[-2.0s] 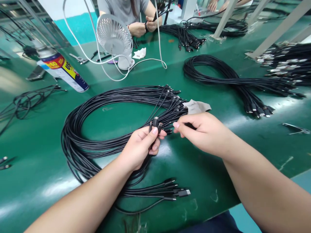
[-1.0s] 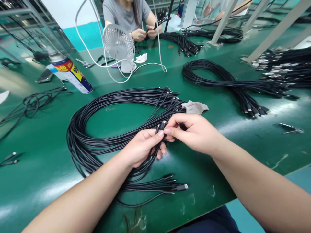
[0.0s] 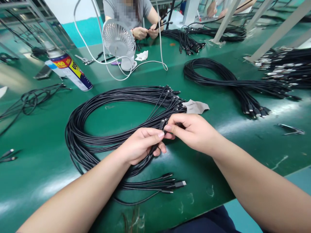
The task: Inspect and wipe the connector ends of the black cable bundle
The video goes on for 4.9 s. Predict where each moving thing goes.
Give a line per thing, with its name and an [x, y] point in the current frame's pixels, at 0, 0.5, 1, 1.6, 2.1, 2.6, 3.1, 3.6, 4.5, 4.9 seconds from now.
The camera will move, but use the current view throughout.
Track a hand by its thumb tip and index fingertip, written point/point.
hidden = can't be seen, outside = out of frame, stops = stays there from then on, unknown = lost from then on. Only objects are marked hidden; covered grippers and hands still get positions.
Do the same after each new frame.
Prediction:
bunch of black cables: [162, 127] [157, 122] stops
slim black utility knife: [179, 126] hidden hidden [174, 130] [182, 130] [173, 130] [171, 126] [170, 122] [219, 140] [218, 139]
left hand: [168, 135]/[170, 140] [162, 128]/[169, 132] [163, 128]/[169, 132] [163, 127]/[169, 130] [163, 127]/[169, 129] [162, 127]/[168, 128] [162, 127]/[167, 129] [163, 127]/[168, 130] [165, 128]/[167, 135] [165, 128]/[167, 135]
right hand: [165, 126]/[171, 134] [171, 126]/[164, 128] [170, 126]/[162, 126] [167, 132]/[171, 130] [169, 132]/[172, 134] [171, 130]/[166, 136] [172, 131]/[165, 131] [175, 125]/[166, 123] [172, 128]/[166, 128] [173, 128]/[165, 127]

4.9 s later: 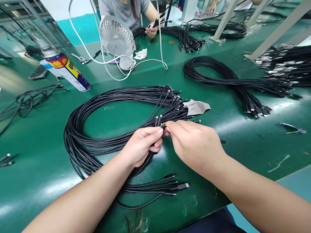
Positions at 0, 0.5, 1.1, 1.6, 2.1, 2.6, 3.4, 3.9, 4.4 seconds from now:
slim black utility knife: [222, 141] [224, 141] [228, 140] [230, 139] [227, 140] [229, 139] [188, 117] [216, 142] [219, 141]
left hand: [168, 130]/[169, 137] [169, 131]/[169, 137] [169, 131]/[168, 138] [167, 130]/[168, 137] [167, 130]/[169, 137] [166, 131]/[170, 134] [171, 134]/[167, 133] [171, 132]/[159, 132] [171, 133]/[159, 133]
right hand: [175, 129]/[167, 128] [176, 129]/[167, 127] [179, 129]/[166, 124] [179, 129]/[167, 123] [177, 129]/[166, 125] [177, 127]/[167, 124] [175, 117]/[174, 112] [172, 129]/[166, 127] [171, 129]/[166, 127]

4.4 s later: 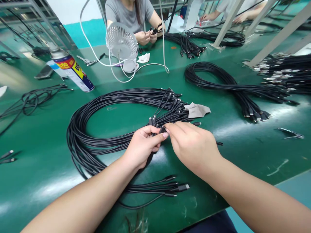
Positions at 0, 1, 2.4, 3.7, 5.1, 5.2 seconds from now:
bunch of black cables: [155, 126] [156, 127] [161, 131] [162, 131] [155, 132] [155, 123]
slim black utility knife: [219, 143] [226, 143] [188, 127] [203, 125] [222, 132] [222, 132]
grey wiping cloth: [197, 110] [197, 110] [197, 110] [197, 110] [165, 131] [163, 141]
left hand: [173, 134]/[160, 135] [173, 135]/[160, 135] [178, 140]/[164, 137] [177, 140]/[163, 139] [172, 137]/[163, 135] [171, 140]/[164, 136]
right hand: [173, 131]/[167, 128] [176, 131]/[166, 126] [174, 127]/[172, 130] [198, 134]/[200, 134] [172, 123]/[166, 134] [167, 131]/[163, 134]

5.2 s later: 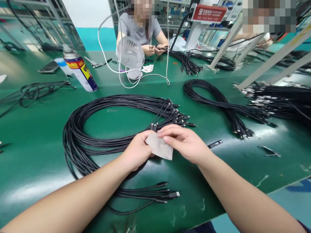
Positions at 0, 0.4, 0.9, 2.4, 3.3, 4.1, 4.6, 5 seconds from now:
bunch of black cables: [153, 129] [157, 132] [159, 133] [156, 135] [158, 136] [157, 135] [152, 146] [151, 146]
grey wiping cloth: [160, 146] [162, 149] [161, 153] [166, 146] [163, 153] [163, 153] [163, 145] [162, 147]
left hand: [167, 146]/[161, 142] [165, 151]/[160, 151] [166, 155]/[161, 154] [169, 153]/[159, 152] [174, 165]/[165, 158] [172, 161]/[164, 157] [170, 157]/[157, 153] [168, 157]/[161, 153]
right hand: [164, 137]/[160, 139] [160, 140]/[174, 150] [160, 150]/[170, 149] [167, 148]/[171, 150] [164, 150]/[168, 153] [161, 153]/[165, 150] [162, 147]/[166, 145] [160, 150]/[162, 148]

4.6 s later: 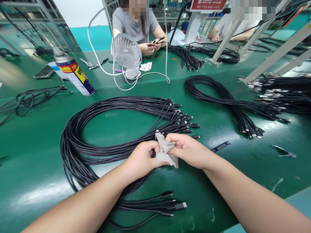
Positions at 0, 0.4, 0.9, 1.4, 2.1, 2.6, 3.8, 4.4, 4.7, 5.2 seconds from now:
bunch of black cables: [154, 152] [152, 152] [154, 153] [155, 154] [160, 141] [160, 143] [160, 142] [158, 140] [159, 142] [160, 143]
grey wiping cloth: [165, 151] [164, 152] [166, 148] [164, 145] [179, 133] [173, 144] [174, 147] [173, 145] [172, 147] [173, 143]
left hand: [174, 164]/[160, 159] [171, 163]/[164, 158] [171, 156]/[168, 160] [172, 155]/[167, 162] [170, 147]/[166, 160] [175, 151]/[164, 157] [172, 157]/[164, 157] [169, 152]/[161, 154] [169, 158]/[162, 158] [171, 161]/[163, 161]
right hand: [165, 153]/[168, 151] [162, 155]/[164, 153] [162, 146]/[164, 151] [166, 146]/[169, 149] [179, 128]/[175, 129] [170, 145]/[166, 152] [163, 149]/[164, 149] [164, 147]/[162, 152] [162, 153]/[162, 150] [161, 150]/[163, 153]

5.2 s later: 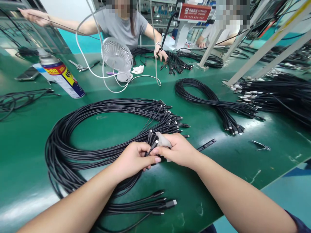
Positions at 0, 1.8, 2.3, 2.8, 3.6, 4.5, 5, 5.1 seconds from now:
grey wiping cloth: [163, 142] hidden hidden [163, 149] [162, 149] [164, 149] stops

